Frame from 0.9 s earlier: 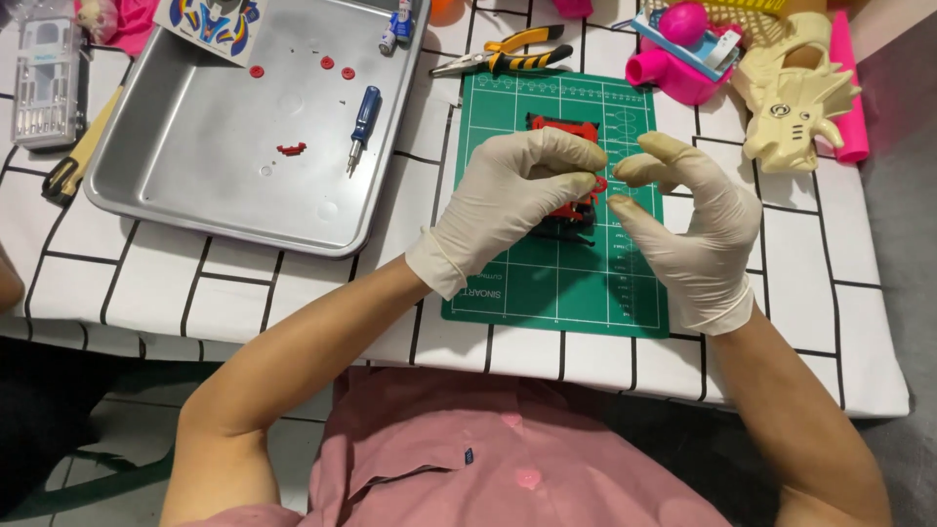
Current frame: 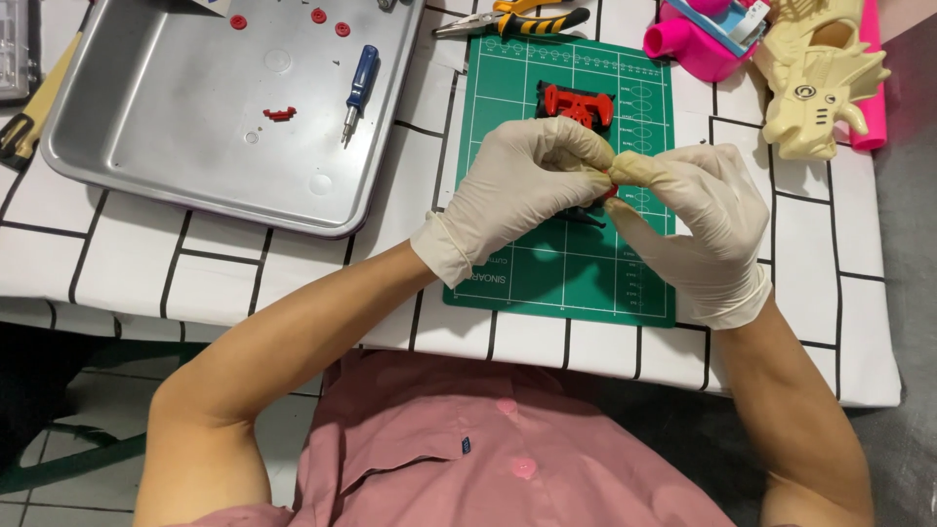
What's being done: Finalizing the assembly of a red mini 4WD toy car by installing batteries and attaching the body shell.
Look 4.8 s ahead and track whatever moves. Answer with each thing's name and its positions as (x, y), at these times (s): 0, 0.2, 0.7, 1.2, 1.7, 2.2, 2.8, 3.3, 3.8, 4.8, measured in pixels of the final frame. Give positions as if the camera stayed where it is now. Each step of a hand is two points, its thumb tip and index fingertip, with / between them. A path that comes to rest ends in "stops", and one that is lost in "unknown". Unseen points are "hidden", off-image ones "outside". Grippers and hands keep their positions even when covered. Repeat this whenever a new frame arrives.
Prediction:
small red roller ring: (611, 190) (612, 194) (616, 222) (604, 226) stops
left hand: (611, 184)/(614, 171) (619, 183)/(618, 170) (594, 178)/(605, 149) (594, 188)/(600, 152) (594, 191)/(598, 155) (593, 192)/(599, 161) (583, 170)/(587, 128) (333, 18)/outside (340, 29)/(346, 16) (541, 185)/(552, 156)
right hand: (615, 179)/(629, 163) (618, 183)/(634, 161) (610, 226)/(621, 174) (596, 230)/(604, 179) (596, 233)/(602, 180) (591, 238)/(603, 174) (652, 194)/(657, 162) (653, 197)/(655, 176) (652, 199)/(661, 185) (546, 203)/(557, 166)

